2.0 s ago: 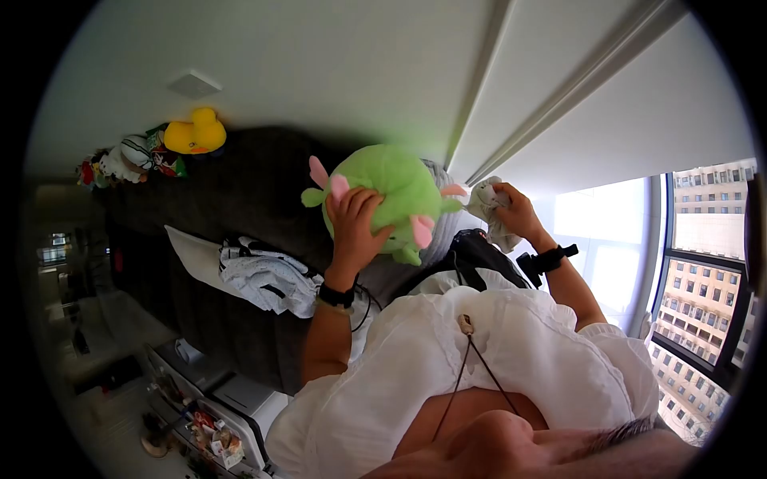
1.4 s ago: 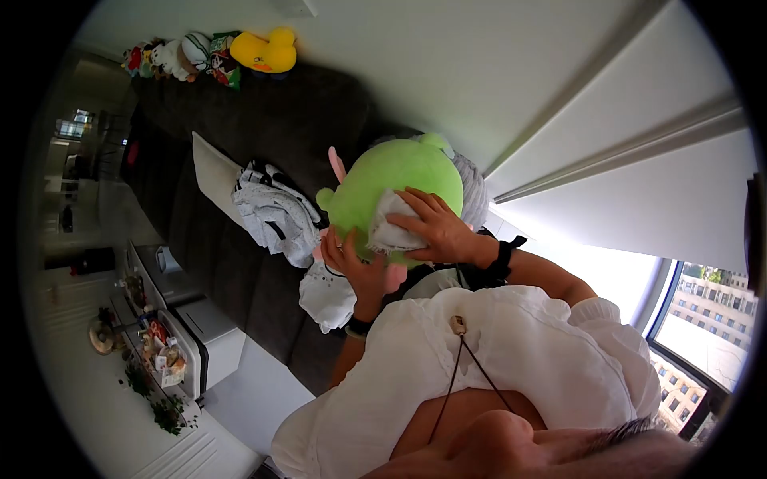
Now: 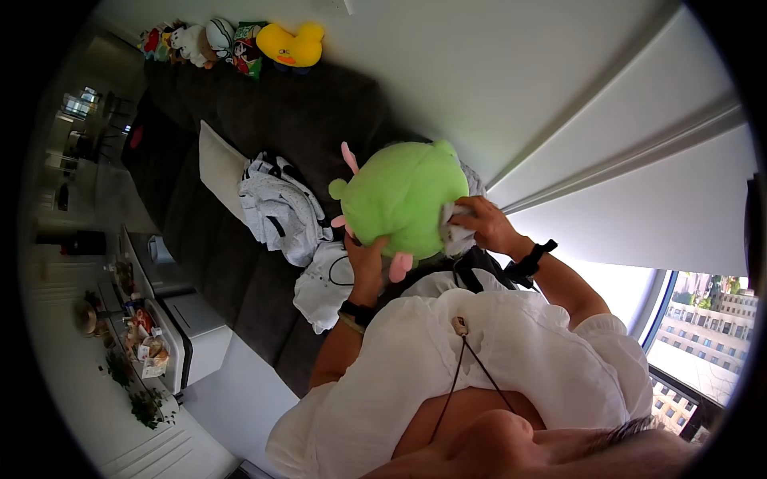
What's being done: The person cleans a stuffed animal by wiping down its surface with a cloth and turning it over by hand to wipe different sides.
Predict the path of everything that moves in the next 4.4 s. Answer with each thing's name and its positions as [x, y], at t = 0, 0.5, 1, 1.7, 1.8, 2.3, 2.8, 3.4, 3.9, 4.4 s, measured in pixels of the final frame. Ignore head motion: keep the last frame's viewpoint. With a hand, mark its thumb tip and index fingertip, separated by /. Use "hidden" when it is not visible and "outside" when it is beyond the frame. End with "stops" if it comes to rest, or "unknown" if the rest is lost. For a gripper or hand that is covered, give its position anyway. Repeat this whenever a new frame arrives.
green plush toy with pink ears: [403, 200] [401, 197] [402, 204] [395, 215] [392, 218] [398, 210] [398, 207] [401, 206] [398, 200] [400, 190]
light gray cloth: [457, 229] [404, 224] [388, 222] [367, 204] [373, 173] [367, 200] [424, 142] [452, 158] [436, 171] [431, 195]
left hand: [383, 236]/[363, 220] [384, 240]/[380, 231] [391, 259]/[392, 249] [396, 268]/[398, 259] [393, 267]/[397, 260] [398, 265]/[403, 260] [386, 263]/[390, 259] [379, 262]/[382, 258] [370, 247]/[374, 237] [364, 234]/[369, 224]
right hand: [474, 228]/[452, 219] [427, 234]/[397, 229] [408, 230]/[374, 237] [383, 201]/[357, 208] [393, 171]/[369, 173] [388, 198]/[354, 208] [436, 148]/[416, 133] [458, 167]/[448, 147] [448, 193]/[433, 161] [446, 218]/[432, 183]

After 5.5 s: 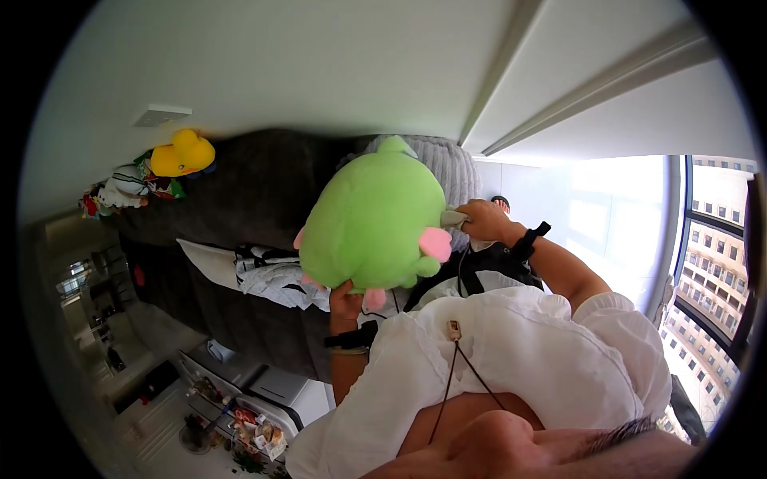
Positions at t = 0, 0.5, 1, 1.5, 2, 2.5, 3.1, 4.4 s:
green plush toy with pink ears: [372, 220] [367, 215] [372, 203] [371, 189] [377, 190] [376, 187] [379, 184] [383, 186]
light gray cloth: [453, 219] [417, 200] [471, 196] [459, 210] [438, 179] [449, 176] [473, 175] [486, 221]
left hand: [345, 285]/[342, 262] [340, 278]/[341, 259] [334, 250]/[341, 230] [330, 217]/[338, 199] [340, 222]/[348, 203] [339, 209]/[349, 191] [347, 207]/[361, 191] [413, 224]/[423, 222]
right hand: [463, 225]/[455, 216] [437, 216]/[414, 190] [471, 199]/[466, 189] [465, 218]/[458, 207] [445, 193]/[440, 174] [461, 194]/[449, 167] [486, 195]/[470, 169] [488, 224]/[478, 218]

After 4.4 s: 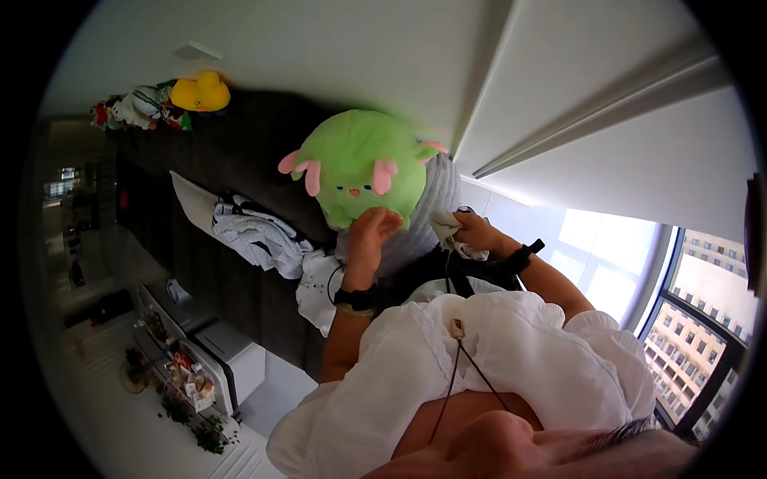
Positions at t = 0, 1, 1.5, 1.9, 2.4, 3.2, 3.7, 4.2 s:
green plush toy with pink ears: [361, 168] [331, 193] [365, 175] [391, 172] [429, 165] [447, 175] [422, 187] [398, 215]
light gray cloth: [449, 230] [328, 245] [322, 205] [330, 213] [343, 196] [376, 166] [372, 145] [338, 148]
left hand: [377, 209]/[388, 210] [317, 244]/[322, 236] [330, 223]/[320, 199] [333, 220]/[327, 203] [344, 205]/[340, 186] [365, 180]/[379, 161] [358, 159]/[372, 140] [334, 163]/[339, 143]
right hand: [450, 233]/[443, 225] [352, 190]/[343, 127] [389, 173]/[385, 130] [430, 179]/[433, 146] [472, 190]/[478, 171] [492, 191]/[491, 187] [466, 203]/[467, 192] [443, 250]/[441, 230]

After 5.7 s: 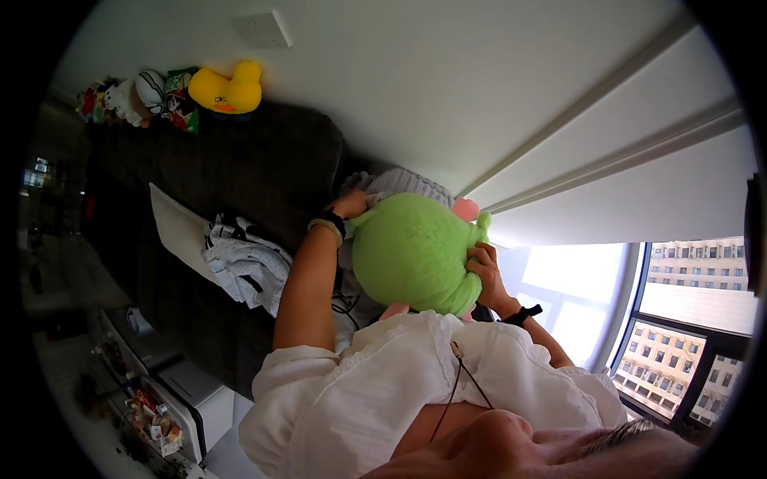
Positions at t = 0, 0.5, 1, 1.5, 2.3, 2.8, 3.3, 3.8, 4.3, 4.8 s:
green plush toy with pink ears: [417, 254] [423, 254] [461, 213] [427, 227] [432, 214] stops
light gray cloth: [357, 186] [395, 208] [339, 181] [369, 179] [319, 220] [403, 179] [344, 214] [394, 223] [349, 229] [358, 226]
left hand: [370, 203]/[374, 197] [379, 217]/[399, 206] [335, 184]/[336, 165] [369, 194]/[376, 169] [314, 232]/[316, 208] [389, 193]/[412, 179] [338, 228]/[344, 207] [373, 243]/[399, 232] [339, 252]/[347, 227] [350, 245]/[360, 224]
right hand: [462, 281]/[465, 269] [466, 281]/[472, 267] [499, 251]/[500, 235] [475, 258]/[464, 246] [474, 243]/[462, 245] stops

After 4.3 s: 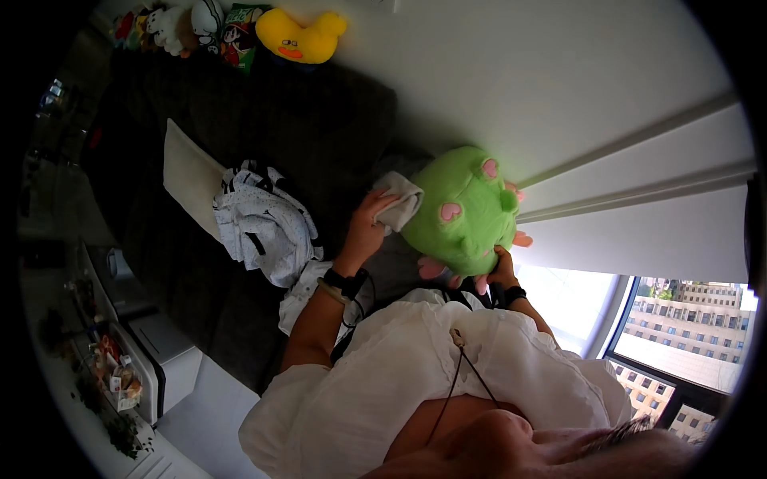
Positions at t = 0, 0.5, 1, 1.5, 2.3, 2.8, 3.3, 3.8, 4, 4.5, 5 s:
green plush toy with pink ears: [460, 211] [461, 210] [460, 210] [456, 209] [458, 210] [456, 226] [452, 218] [455, 221] [452, 221] [459, 210] [459, 209]
light gray cloth: [398, 200] [400, 201] [468, 191] [432, 166] [438, 144] [500, 186] [456, 177] [437, 224] [400, 239] [389, 207] [386, 201]
left hand: [381, 221]/[397, 198] [387, 219]/[403, 200] [460, 221]/[466, 220] [421, 167]/[428, 156] [426, 146]/[433, 133] [489, 180]/[493, 176] [451, 183]/[457, 175] [425, 234]/[442, 225] [399, 246]/[406, 234] [394, 222]/[394, 209] [391, 202]/[394, 195]
right hand: [494, 244]/[482, 244] [493, 244]/[479, 244] [493, 244]/[479, 243] [492, 244]/[477, 242] [489, 247]/[478, 245] [483, 254]/[474, 248] [481, 254]/[473, 247] [484, 256]/[475, 249] [485, 256]/[476, 250] [488, 248]/[477, 245] [489, 246]/[477, 245]

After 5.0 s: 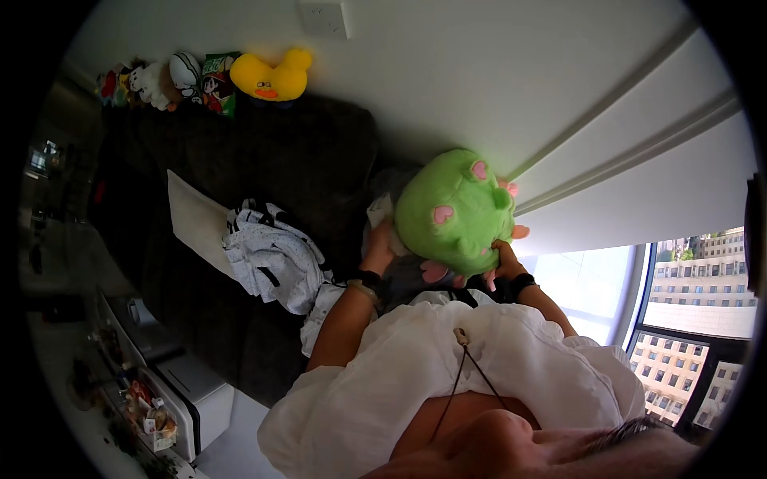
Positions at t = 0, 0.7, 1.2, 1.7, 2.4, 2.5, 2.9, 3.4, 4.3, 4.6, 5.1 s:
green plush toy with pink ears: [455, 212] [441, 203] [436, 202] [441, 204] [436, 206] [439, 207] [442, 209] stops
light gray cloth: [382, 217] [427, 226] [351, 201] [419, 182] [402, 147] [430, 156] [410, 184] [435, 173] [430, 188] [481, 199] [425, 192]
left hand: [387, 216]/[389, 210] [407, 251]/[429, 225] [346, 219]/[340, 194] [401, 187]/[417, 170] [384, 161]/[392, 138] [409, 168]/[423, 143] [403, 196]/[411, 183] [411, 194]/[436, 169] [420, 187]/[426, 178] [471, 196]/[488, 185] [418, 199]/[433, 176]
right hand: [491, 242]/[480, 244] [476, 237]/[468, 224] [470, 235]/[463, 222] [469, 234]/[463, 222] [469, 237]/[463, 227] stops

